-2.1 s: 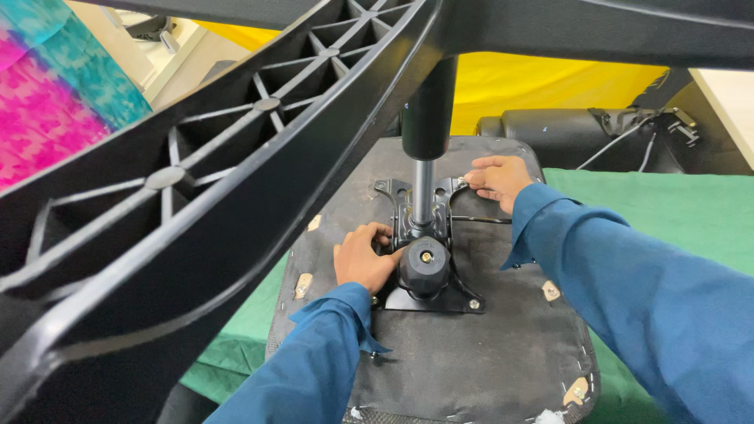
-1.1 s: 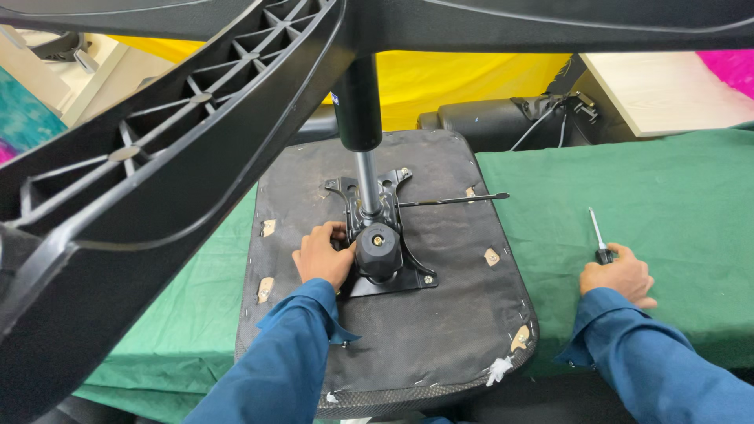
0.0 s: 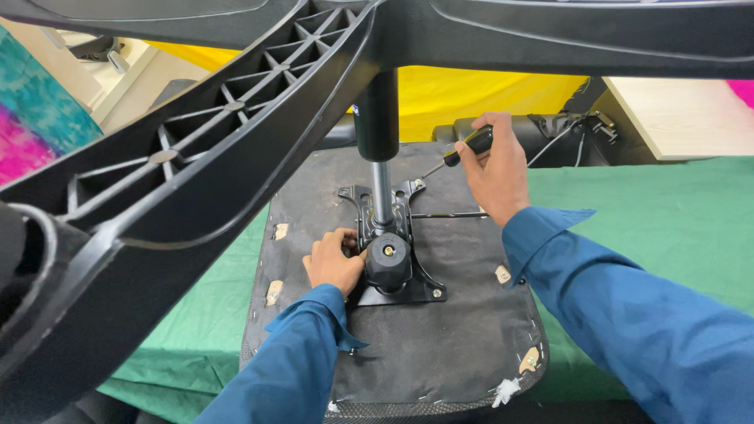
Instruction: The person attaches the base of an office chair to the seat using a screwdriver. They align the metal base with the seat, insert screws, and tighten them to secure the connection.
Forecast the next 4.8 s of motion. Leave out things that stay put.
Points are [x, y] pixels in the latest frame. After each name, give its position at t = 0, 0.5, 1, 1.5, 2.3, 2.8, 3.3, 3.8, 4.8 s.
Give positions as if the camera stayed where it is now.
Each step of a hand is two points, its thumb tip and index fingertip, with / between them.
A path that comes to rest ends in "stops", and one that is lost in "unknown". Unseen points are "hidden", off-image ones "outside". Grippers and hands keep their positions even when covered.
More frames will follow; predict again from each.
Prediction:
black-handled screwdriver: [462, 151] [452, 153] [440, 143] [430, 145] [440, 145] [436, 148] [434, 149] [438, 151] [426, 146]
right hand: [458, 145]/[479, 125] [446, 148]/[464, 129] [438, 128]/[443, 100] [422, 142]/[427, 115] [437, 133]/[442, 108] [432, 134]/[440, 111] [433, 132]/[442, 120] [440, 138]/[452, 119] [416, 116]/[444, 113]

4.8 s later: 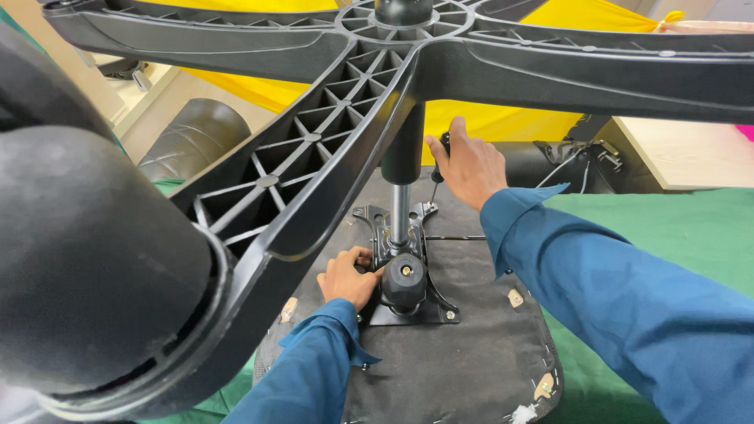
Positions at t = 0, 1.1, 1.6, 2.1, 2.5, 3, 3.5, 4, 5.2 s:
black-handled screwdriver: [439, 168] [451, 167] [456, 167] [448, 167] [443, 170] [446, 180] [445, 178] [449, 169] [447, 159]
left hand: [387, 269]/[373, 260] [381, 269]/[370, 255] [380, 267]/[369, 251] [380, 266]/[369, 251] [384, 266]/[372, 254] [380, 264]/[368, 249] [382, 258]/[367, 246] stops
right hand: [431, 140]/[458, 137] [453, 140]/[470, 138] [460, 146]/[471, 137] [448, 147]/[460, 136] [443, 150]/[455, 139] [444, 167]/[461, 156] [446, 163]/[455, 155] [453, 145]/[464, 141] [447, 123]/[463, 124]

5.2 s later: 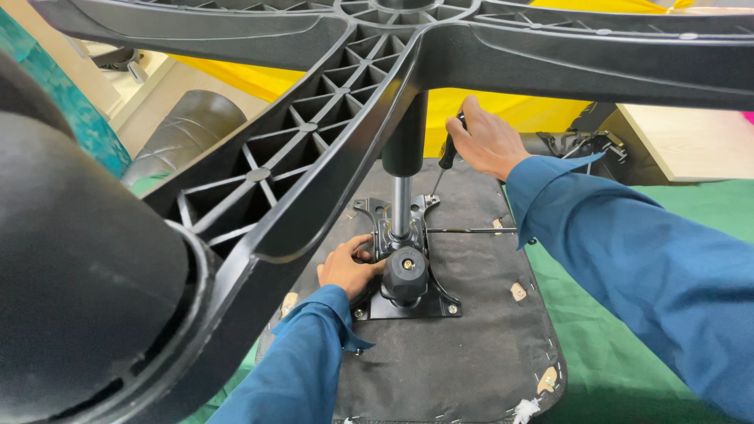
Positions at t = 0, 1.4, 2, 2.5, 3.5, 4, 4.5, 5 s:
right hand: [449, 117]/[465, 118] [444, 132]/[457, 129] [447, 137]/[463, 134] [449, 131]/[461, 132] [456, 140]/[471, 129] [454, 140]/[469, 135] [457, 142]/[475, 136] [452, 139]/[459, 131]

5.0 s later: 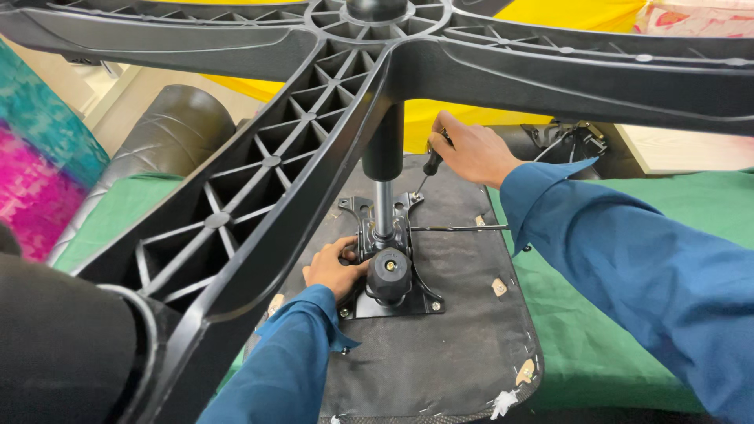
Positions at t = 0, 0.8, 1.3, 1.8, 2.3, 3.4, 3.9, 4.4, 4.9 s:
right hand: [435, 141]/[442, 132] [438, 138]/[458, 135] [432, 136]/[449, 132] [431, 139]/[442, 135] [432, 139]/[434, 132] [435, 133]/[447, 131] [434, 133]/[446, 131] [436, 136]/[450, 133] [441, 140]/[456, 135]

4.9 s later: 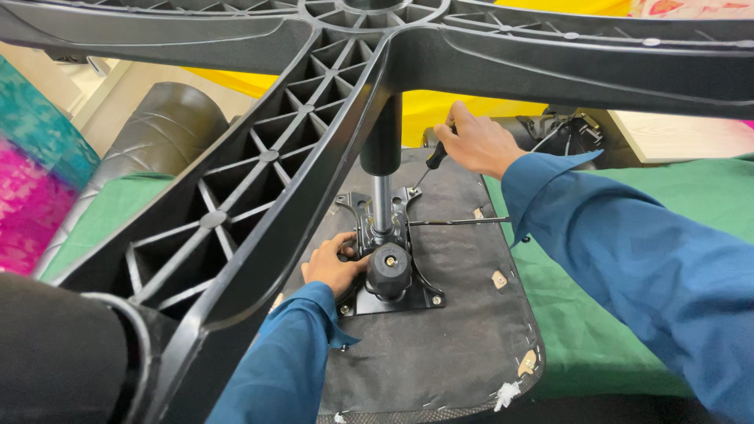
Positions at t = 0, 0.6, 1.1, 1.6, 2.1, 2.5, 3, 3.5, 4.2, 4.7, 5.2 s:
right hand: [439, 131]/[454, 125] [439, 128]/[460, 125] [432, 127]/[445, 122] [432, 132]/[436, 123] [430, 131]/[437, 126] [427, 129]/[439, 124] [429, 125]/[444, 127] [430, 130]/[441, 127] [438, 131]/[456, 129] stops

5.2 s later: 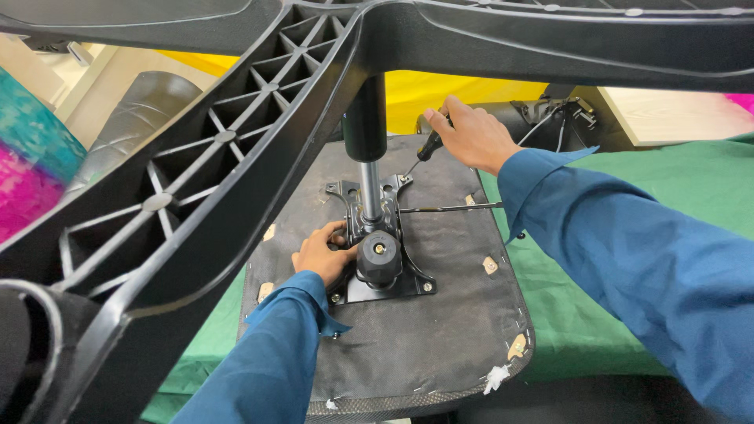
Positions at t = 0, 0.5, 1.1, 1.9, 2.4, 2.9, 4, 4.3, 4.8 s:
right hand: [433, 120]/[446, 121] [410, 124]/[422, 119] [408, 120]/[422, 120] [417, 113]/[421, 114] [426, 123]/[433, 116] [425, 119]/[440, 115] [429, 118]/[446, 116] [434, 124]/[443, 115] [424, 119]/[443, 117]

